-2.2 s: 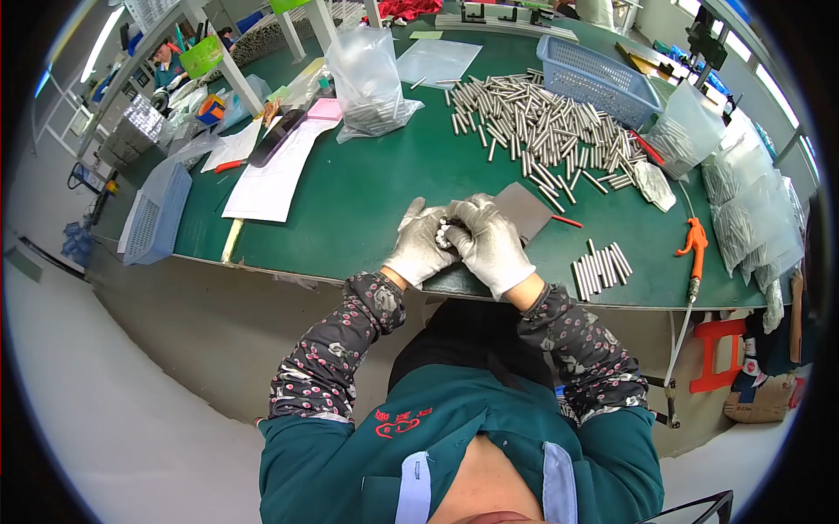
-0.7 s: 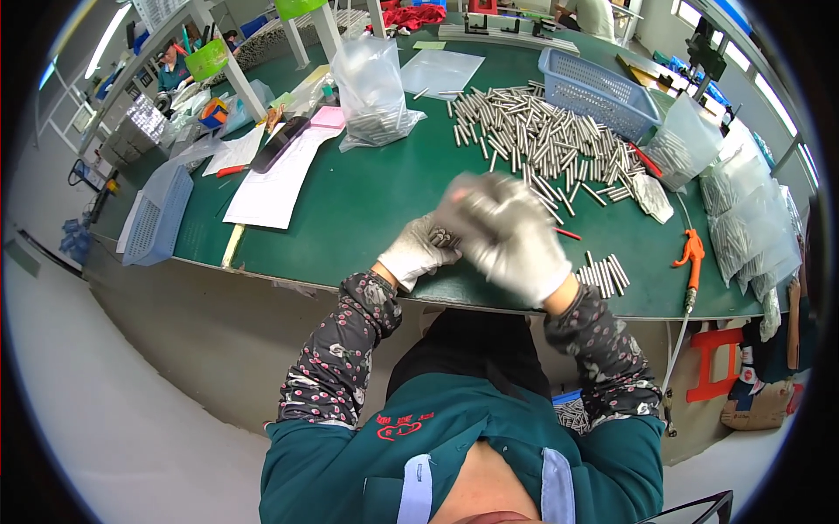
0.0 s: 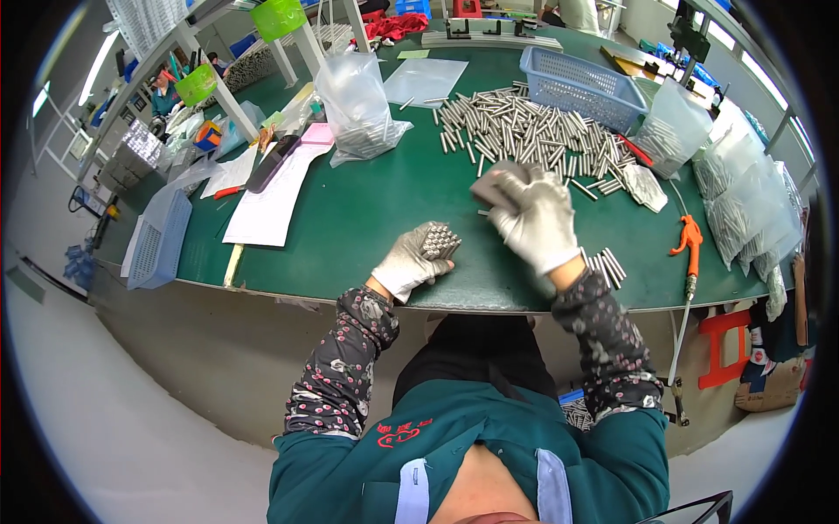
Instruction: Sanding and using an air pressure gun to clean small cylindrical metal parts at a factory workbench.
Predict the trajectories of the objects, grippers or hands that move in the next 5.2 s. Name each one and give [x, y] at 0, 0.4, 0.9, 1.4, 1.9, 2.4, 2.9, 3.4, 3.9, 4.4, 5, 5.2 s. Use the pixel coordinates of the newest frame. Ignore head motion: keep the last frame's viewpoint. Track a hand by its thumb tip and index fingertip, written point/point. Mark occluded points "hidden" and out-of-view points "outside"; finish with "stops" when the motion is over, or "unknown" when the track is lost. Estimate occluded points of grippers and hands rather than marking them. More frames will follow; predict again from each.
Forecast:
bundle of small metal rods: [440, 242] [438, 241] [437, 243] [434, 241] [433, 239] [433, 238] [430, 236] [428, 230] [419, 222] [411, 221] stops
folded gray-brown sandpaper: [502, 187] [477, 205] [480, 211] [492, 232] [490, 238] [494, 234] [501, 216] [495, 225] [459, 216] [473, 207] [477, 209] [446, 214]
left hand: [454, 265]/[451, 234] [451, 271]/[452, 234] [452, 267]/[448, 231] [448, 264]/[443, 228] [448, 262]/[443, 227] [449, 261]/[444, 233] [446, 259]/[440, 234] [445, 254]/[440, 227] [438, 237]/[425, 209] [433, 240]/[427, 214] [433, 237]/[422, 221] [433, 229]/[420, 215]
right hand: [504, 211]/[505, 176] [481, 230]/[477, 196] [484, 239]/[480, 204] [495, 255]/[495, 222] [491, 261]/[491, 229] [495, 258]/[495, 226] [500, 240]/[503, 208] [495, 251]/[499, 215] [449, 239]/[473, 193] [463, 225]/[477, 187] [468, 230]/[483, 193] [436, 244]/[451, 196]

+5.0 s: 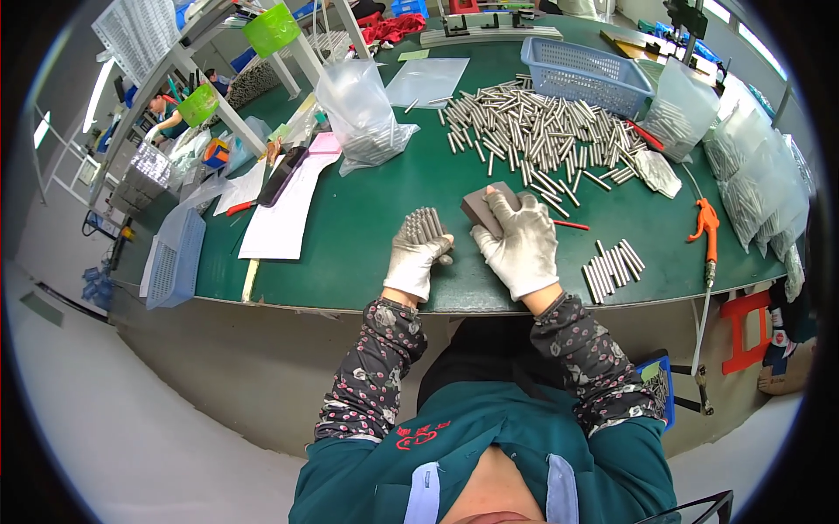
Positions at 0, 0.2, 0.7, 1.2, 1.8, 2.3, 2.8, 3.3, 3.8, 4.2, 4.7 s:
bundle of small metal rods: [423, 227] [420, 226] [421, 228] [411, 230] [488, 347] [481, 363] [497, 368] stops
folded gray-brown sandpaper: [490, 208] [460, 216] [488, 210] [494, 227] stops
orange air blow gun: [705, 221] [705, 221] [705, 221] [705, 221] [719, 216] [628, 400] [597, 389] [588, 372] [585, 374] stops
left hand: [449, 240]/[437, 224] [448, 232]/[434, 219] [446, 240]/[436, 227] [438, 241]/[422, 224] [504, 370]/[505, 338] [492, 379]/[487, 355] [502, 382]/[503, 357] stops
right hand: [483, 231]/[496, 192] [452, 248]/[463, 198] [482, 234]/[494, 196] [622, 243]/[636, 219] [713, 248]/[715, 250] [626, 435]/[603, 391] [602, 410]/[612, 401] [593, 392]/[610, 384] [591, 391]/[611, 384] [586, 396]/[612, 387] [587, 400]/[613, 394]

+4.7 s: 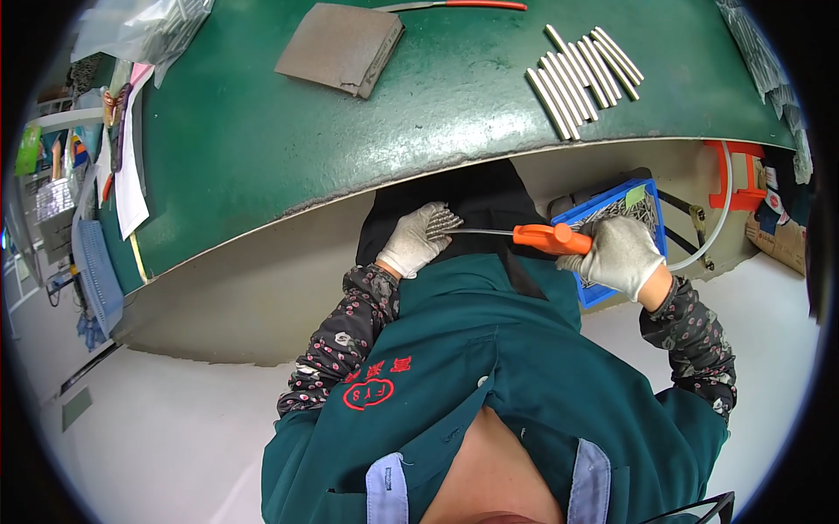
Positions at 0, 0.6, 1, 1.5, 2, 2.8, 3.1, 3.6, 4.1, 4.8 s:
bundle of small metal rods: [443, 223] [443, 224] [443, 224] [443, 224] [446, 225] [445, 225] [441, 226] [436, 220] [426, 211] [324, 156]
orange air blow gun: [552, 238] [552, 230] [565, 233] [565, 224] [555, 224] [552, 241] [553, 241] [598, 239] [723, 44] [669, 6]
right hand: [561, 265]/[596, 253] [560, 257]/[593, 244] [574, 255]/[601, 248] [573, 253]/[599, 242] [566, 254]/[589, 240] [564, 269]/[596, 253] [565, 262]/[595, 246] [608, 263]/[609, 243] [708, 45]/[711, 56] [692, 41]/[710, 33]

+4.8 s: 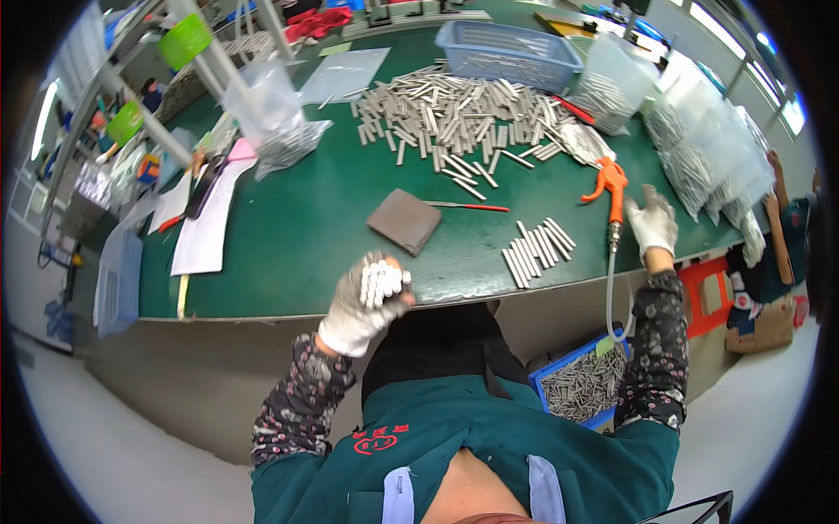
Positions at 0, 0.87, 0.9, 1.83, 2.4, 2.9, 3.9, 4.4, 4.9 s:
bundle of small metal rods: [383, 283] [352, 258] [351, 257] [351, 251] [355, 249] [355, 251] [356, 259] stops
thin red-handled metal file: [467, 206] [467, 206] [467, 206] [467, 206] [455, 203] [456, 192] [360, 237] stops
left hand: [411, 304]/[398, 271] [378, 274]/[360, 232] [379, 275]/[362, 231] [376, 271]/[335, 201] [372, 270]/[337, 196] [371, 274]/[344, 199] [374, 282]/[353, 208] stops
right hand: [629, 201]/[645, 186] [361, 264]/[357, 242] [361, 263]/[358, 243] [368, 259]/[360, 232] [458, 194]/[459, 185] [467, 187]/[465, 185] [364, 236]/[379, 226] [373, 226]/[390, 211] [371, 227]/[383, 218]

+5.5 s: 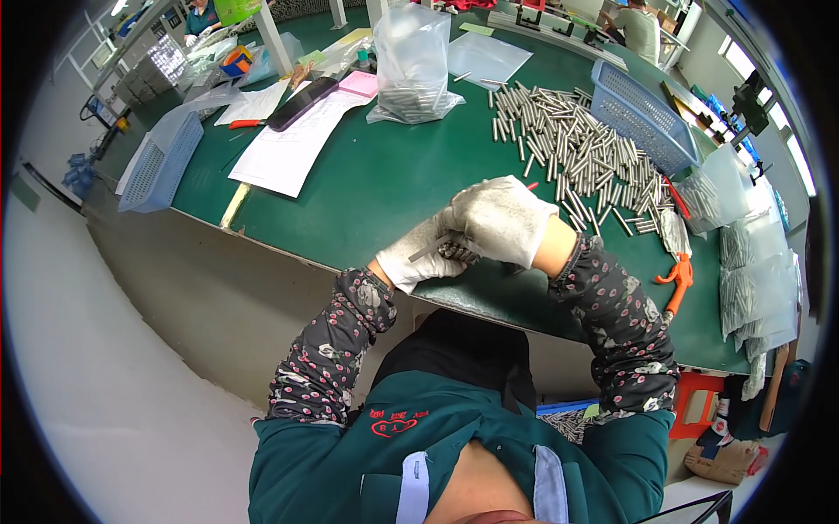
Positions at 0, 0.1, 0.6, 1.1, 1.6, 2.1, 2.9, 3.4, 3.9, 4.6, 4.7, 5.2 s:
thin red-handled metal file: [452, 236] [450, 236] [469, 213] [476, 230] [482, 214] [495, 210] [475, 233] [483, 229] [505, 215] [497, 214] [490, 215] [460, 239]
left hand: [467, 273]/[480, 221] [469, 272]/[479, 225] [468, 273]/[479, 231] [463, 277]/[475, 238] [462, 280]/[473, 241] [463, 277]/[473, 240] [458, 281]/[469, 248] [461, 276]/[470, 242] [463, 277]/[474, 241] [469, 281]/[476, 208] [466, 276]/[474, 198] [467, 276]/[470, 193]
right hand: [462, 236]/[454, 227] [464, 234]/[461, 227] [476, 214]/[485, 204] [477, 227]/[495, 216] [487, 212]/[502, 204] [492, 213]/[508, 207] [480, 227]/[494, 220] [483, 230]/[501, 223] [512, 214]/[520, 215] [501, 207]/[512, 204] [493, 212]/[503, 210] [472, 228]/[474, 218]

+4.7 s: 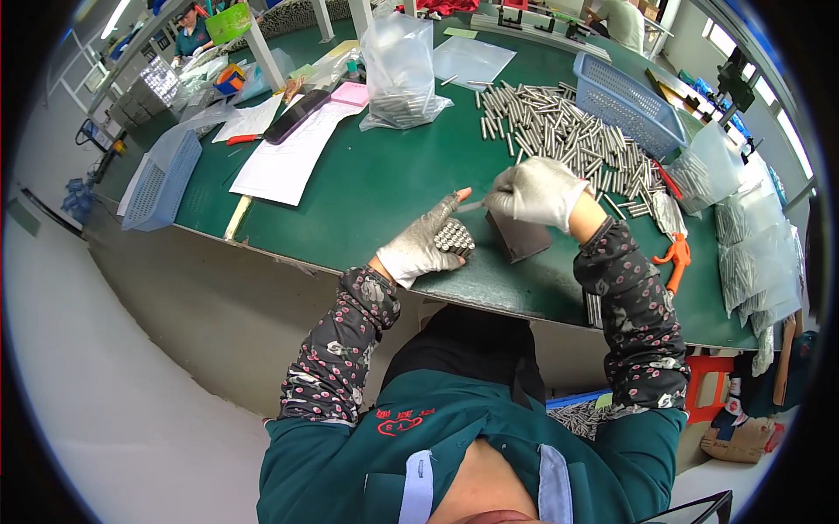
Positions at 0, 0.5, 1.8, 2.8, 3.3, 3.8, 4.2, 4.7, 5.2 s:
folded gray-brown sandpaper: [520, 234] [520, 234] [520, 234] [507, 227] [466, 226] [464, 222] [499, 215] [520, 213] [520, 213]
thin red-handled metal file: [481, 204] [451, 227] [464, 223] [540, 212] stops
left hand: [466, 271]/[469, 196] [467, 271]/[465, 191] [461, 281]/[460, 183] [468, 253]/[441, 170] [478, 233]/[436, 181] [479, 256]/[435, 163] [474, 256]/[447, 171] [475, 261]/[450, 192] [471, 260]/[464, 216]
right hand: [488, 207]/[498, 204] [468, 223]/[470, 214] [471, 224]/[476, 216] [505, 251]/[517, 203] [481, 232]/[470, 207] [477, 232]/[464, 209] [489, 244]/[491, 202] [463, 241]/[462, 218] [461, 243]/[459, 221]

